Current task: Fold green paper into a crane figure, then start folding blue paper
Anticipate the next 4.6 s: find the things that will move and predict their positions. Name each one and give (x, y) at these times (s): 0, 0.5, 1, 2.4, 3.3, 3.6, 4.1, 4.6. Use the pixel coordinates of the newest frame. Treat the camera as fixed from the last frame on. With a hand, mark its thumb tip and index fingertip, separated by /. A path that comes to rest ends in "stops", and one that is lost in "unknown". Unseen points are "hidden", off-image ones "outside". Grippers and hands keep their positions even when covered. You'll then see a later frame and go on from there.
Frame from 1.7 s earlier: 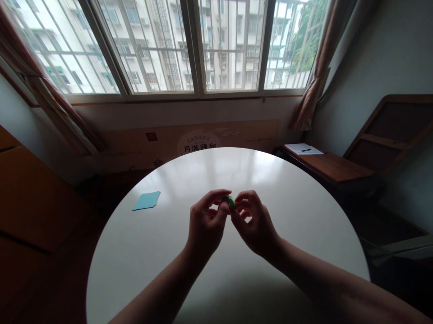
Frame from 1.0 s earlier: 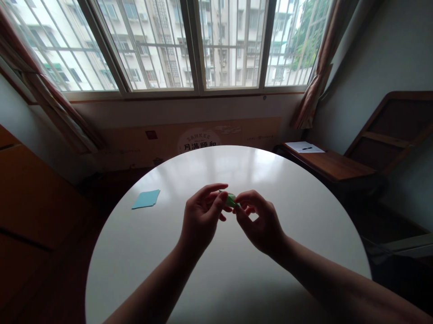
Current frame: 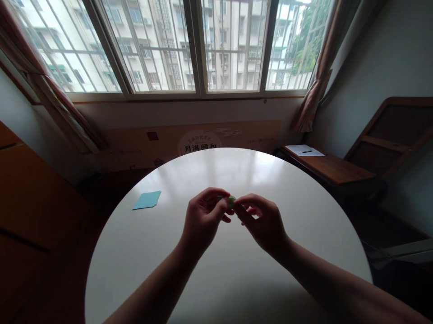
left hand: (231, 199)/(230, 199) (226, 197)/(229, 194) (230, 198)/(231, 195) (235, 199)/(233, 189) (231, 200)/(231, 196) (235, 198)/(232, 196) (228, 199)/(231, 194) (231, 191)/(234, 198)
right hand: (235, 209)/(233, 207) (235, 209)/(234, 208) (235, 206)/(236, 201) stops

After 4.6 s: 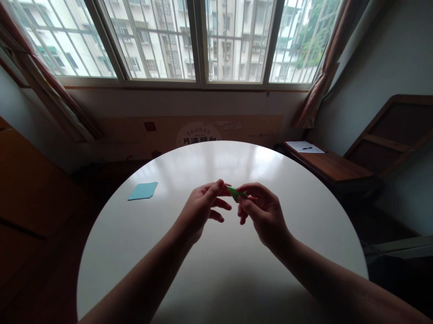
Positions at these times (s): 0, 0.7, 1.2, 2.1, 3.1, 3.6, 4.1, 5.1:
left hand: (229, 183)/(232, 191) (231, 190)/(235, 198) (227, 186)/(227, 193) (236, 197)/(236, 194) (234, 196)/(233, 194) (233, 192)/(233, 193) (235, 192)/(234, 196) (225, 185)/(224, 192)

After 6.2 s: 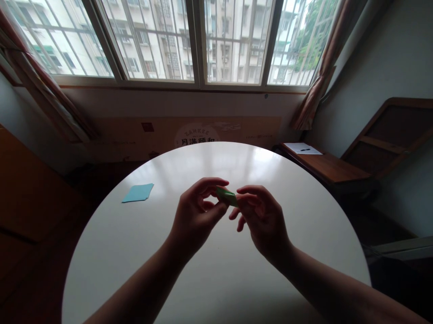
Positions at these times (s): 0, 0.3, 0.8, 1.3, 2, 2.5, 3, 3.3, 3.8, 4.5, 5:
green folded paper: (227, 196) (226, 198) (226, 200) (225, 197) (231, 191) (230, 198) (229, 200) (229, 203) (227, 208) (225, 211) (223, 201)
left hand: (230, 202)/(228, 186) (230, 202)/(228, 188) (229, 206)/(230, 190) (231, 207)/(229, 185) (236, 199)/(236, 195) (235, 196)/(235, 199) (232, 193)/(232, 197) (234, 194)/(230, 198) (232, 194)/(230, 201) (231, 196)/(230, 200) (225, 188)/(221, 195)
right hand: (237, 203)/(239, 196) (235, 206)/(235, 200) (235, 212)/(239, 199) (234, 212)/(234, 204) (239, 202)/(245, 193) (235, 202)/(232, 200) (233, 202)/(229, 199) (233, 199)/(229, 201) (232, 201)/(228, 206) (225, 208)/(226, 210) (225, 206)/(223, 208)

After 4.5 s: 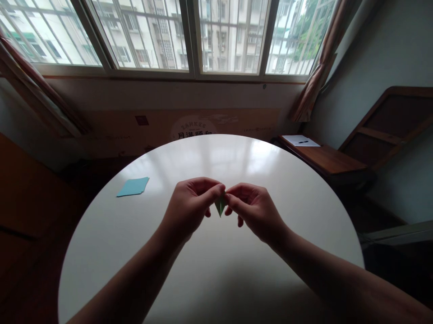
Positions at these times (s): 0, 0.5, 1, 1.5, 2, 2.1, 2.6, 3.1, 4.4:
green folded paper: (221, 203) (217, 194) (225, 187) (227, 186) (230, 190) (228, 192) (227, 202) (227, 209) (224, 184)
left hand: (226, 188)/(226, 192) (219, 180)/(216, 187) (219, 178)/(216, 186) (220, 183)/(218, 191) (222, 188)/(221, 188) (223, 190)/(223, 194) (224, 198)/(226, 203) (228, 206)/(228, 211) (221, 184)/(219, 188)
right hand: (220, 200)/(222, 202) (220, 198)/(218, 200) (229, 186)/(228, 187) (230, 189)/(232, 193) (232, 193)/(234, 195) (229, 195)/(231, 197) (227, 198)/(230, 202) (229, 207)/(230, 210) (223, 193)/(222, 192)

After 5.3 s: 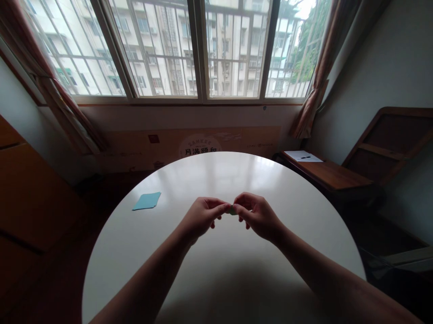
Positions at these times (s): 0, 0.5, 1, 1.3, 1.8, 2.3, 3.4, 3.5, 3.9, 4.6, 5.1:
green folded paper: (232, 210) (231, 196) (235, 201) (230, 209) (227, 213) (226, 212) (232, 207) stops
left hand: (232, 207)/(233, 211) (225, 198)/(223, 205) (234, 205)/(232, 212) (232, 204)/(230, 210) (231, 205)/(230, 209) (230, 204)/(228, 207) (237, 208)/(232, 211) (237, 209)/(232, 213) (237, 208)/(233, 211) (235, 205)/(232, 207) (235, 203)/(232, 206)
right hand: (233, 208)/(234, 210) (231, 207)/(229, 202) (235, 200)/(233, 204) (231, 206)/(229, 210) (227, 212)/(225, 216) (227, 211)/(226, 216) (232, 204)/(230, 208) (232, 204)/(232, 208) (233, 203)/(231, 207) (233, 203)/(230, 207) (233, 201)/(229, 204)

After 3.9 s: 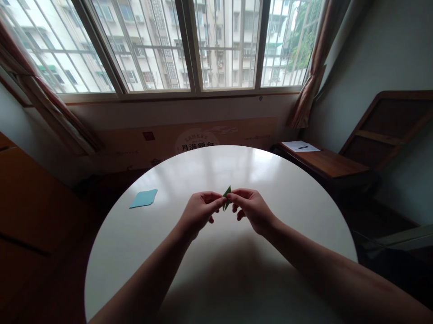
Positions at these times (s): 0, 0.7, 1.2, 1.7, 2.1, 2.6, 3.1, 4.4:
left hand: (230, 201)/(227, 204) (228, 198)/(226, 200) (228, 196)/(226, 199) (227, 195)/(226, 201) (233, 199)/(230, 209) (233, 203)/(231, 213) (226, 196)/(227, 205) (216, 196)/(220, 198)
right hand: (227, 197)/(225, 200) (226, 196)/(223, 200) (226, 195)/(222, 197) (227, 194)/(226, 197) (228, 192)/(227, 195) (234, 186)/(232, 192) (229, 192)/(227, 195) (223, 196)/(219, 197)

